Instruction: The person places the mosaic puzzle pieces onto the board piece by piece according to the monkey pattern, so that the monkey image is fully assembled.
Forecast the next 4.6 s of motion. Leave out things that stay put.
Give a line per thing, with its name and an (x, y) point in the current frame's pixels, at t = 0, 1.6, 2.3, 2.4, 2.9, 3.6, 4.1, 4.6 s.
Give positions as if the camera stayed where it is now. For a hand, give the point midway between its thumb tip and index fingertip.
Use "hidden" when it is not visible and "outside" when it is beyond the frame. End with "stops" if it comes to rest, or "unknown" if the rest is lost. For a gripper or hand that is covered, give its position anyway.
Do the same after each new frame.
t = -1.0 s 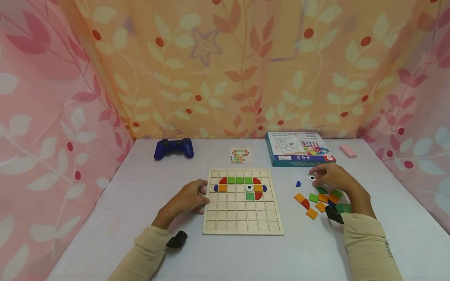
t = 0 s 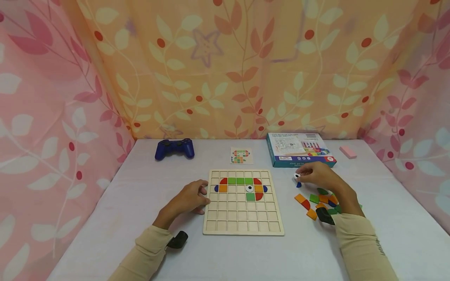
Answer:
white eye tile: (297, 176) (234, 187) stops
right hand: (295, 179) (232, 189) (229, 191) (230, 191) (247, 190) (287, 194) (302, 201) (303, 205)

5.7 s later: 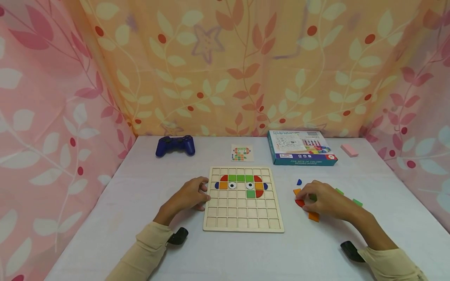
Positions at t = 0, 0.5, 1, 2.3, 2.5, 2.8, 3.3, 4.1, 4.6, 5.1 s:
red quarter-circle tile: (300, 203) (285, 198) (262, 196) (223, 192) stops
right hand: (298, 206) (282, 201) (258, 199) (220, 196) (220, 196) (220, 196) (220, 197) (256, 190) (289, 191) (310, 199)

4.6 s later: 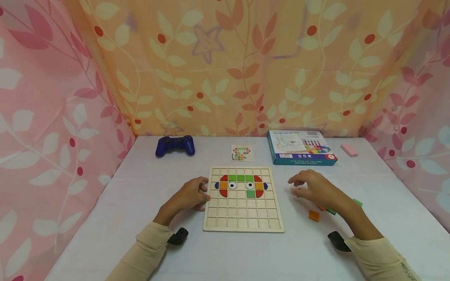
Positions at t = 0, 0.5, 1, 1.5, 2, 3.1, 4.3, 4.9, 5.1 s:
light green square tile: hidden (315, 195) (315, 196) (306, 194) (280, 190) (238, 192) (231, 193) stops
right hand: (289, 191) (310, 199) (314, 199) (305, 199) (279, 192) (236, 195) (231, 196) (247, 190) (258, 188)

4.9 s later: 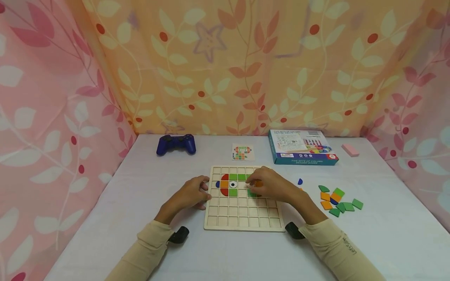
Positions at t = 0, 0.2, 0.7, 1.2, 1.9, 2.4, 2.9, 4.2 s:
orange square tile: hidden hidden hidden (300, 193) (298, 191) (280, 188) (257, 190) (233, 201)
right hand: (247, 189) (259, 187) (286, 192) (299, 198) (297, 195) (279, 191) (255, 193) (232, 202)

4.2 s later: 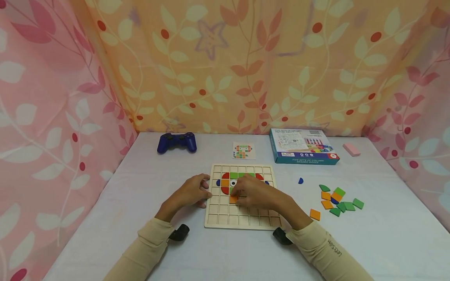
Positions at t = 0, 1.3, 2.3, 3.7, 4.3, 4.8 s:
orange square tile: (326, 196) hidden (324, 191) (284, 194) (256, 197) (244, 199)
right hand: (232, 201) (298, 191) (324, 193) (282, 197) (254, 201) (242, 202)

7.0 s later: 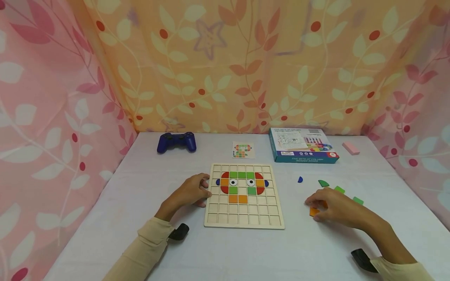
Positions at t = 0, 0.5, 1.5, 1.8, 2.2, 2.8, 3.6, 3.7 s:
orange square tile: (314, 212) (315, 211) (276, 203) (264, 203) (250, 205) (243, 208) stops
right hand: (309, 214) (312, 215) (273, 207) (261, 206) (247, 209) (240, 210) (259, 196) (265, 192)

